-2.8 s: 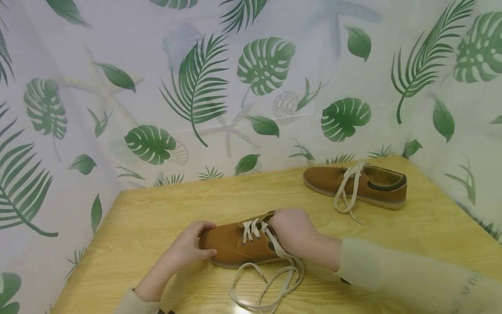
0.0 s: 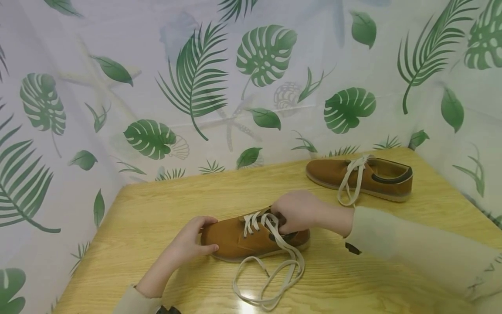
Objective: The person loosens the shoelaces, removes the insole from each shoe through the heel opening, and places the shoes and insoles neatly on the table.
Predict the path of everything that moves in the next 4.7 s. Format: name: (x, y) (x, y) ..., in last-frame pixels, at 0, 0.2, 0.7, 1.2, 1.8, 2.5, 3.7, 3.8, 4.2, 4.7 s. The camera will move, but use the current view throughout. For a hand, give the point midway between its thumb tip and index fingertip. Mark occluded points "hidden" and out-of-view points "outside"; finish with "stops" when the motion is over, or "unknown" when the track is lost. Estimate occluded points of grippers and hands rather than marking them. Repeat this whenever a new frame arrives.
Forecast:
tan insole: hidden (279, 223) (279, 221) (281, 220) (282, 218) (285, 216) (290, 210) (290, 210) (294, 209) (298, 207)
right hand: (290, 219) (289, 221) (284, 220) (282, 216) (279, 210) (285, 205) (298, 193) (299, 192) (305, 190) (310, 190)

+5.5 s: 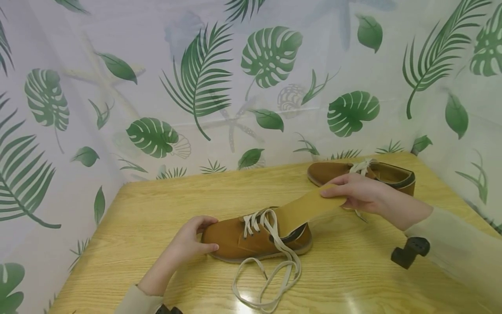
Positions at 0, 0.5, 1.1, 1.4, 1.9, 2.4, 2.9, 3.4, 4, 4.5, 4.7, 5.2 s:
tan insole: (304, 210) (308, 208) (316, 207) (318, 207) (325, 205) (331, 206) (335, 206) (346, 206) (350, 207) (350, 209) stops
left hand: (228, 228) (229, 228) (229, 228) (229, 227) (229, 226) (229, 227) (227, 228) (225, 225) (230, 222) (227, 213) (228, 214) (243, 220)
right hand: (321, 191) (327, 190) (337, 188) (338, 187) (350, 182) (361, 186) (368, 190) (378, 190) (384, 193) stops

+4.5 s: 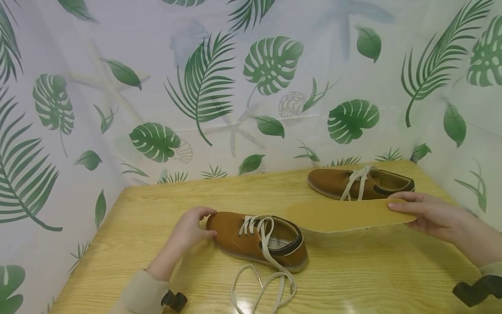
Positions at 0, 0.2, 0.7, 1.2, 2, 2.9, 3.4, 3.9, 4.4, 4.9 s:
brown leather shoe with white laces: (256, 239) (256, 239) (256, 239) (257, 239) (255, 237) (236, 237) (225, 239) (212, 241) (196, 238) (183, 231)
tan insole: (351, 215) (352, 216) (353, 216) (354, 216) (352, 218) (338, 215) (322, 218) (320, 210) (310, 207) (303, 204)
left hand: (228, 218) (229, 218) (243, 225) (263, 223) (257, 220) (231, 226) (220, 227) (208, 224) (193, 220) (179, 216)
right hand: (385, 200) (387, 200) (388, 200) (389, 200) (386, 201) (370, 204) (353, 204) (347, 204) (335, 204) (321, 204)

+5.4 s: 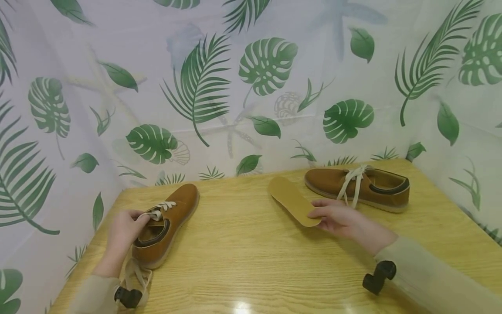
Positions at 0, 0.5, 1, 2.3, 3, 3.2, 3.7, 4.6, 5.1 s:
brown leather shoe with white laces: (166, 224) (159, 219) (156, 214) (155, 214) (148, 216) stops
tan insole: (293, 201) (290, 203) (284, 203) stops
left hand: (163, 211) (157, 208) (155, 205) (153, 207) (147, 209) (148, 208) (149, 208) (145, 206) (145, 208)
right hand: (311, 205) (304, 206) (299, 208) (297, 210) (297, 210) (297, 210) (297, 212) (304, 208) (317, 195)

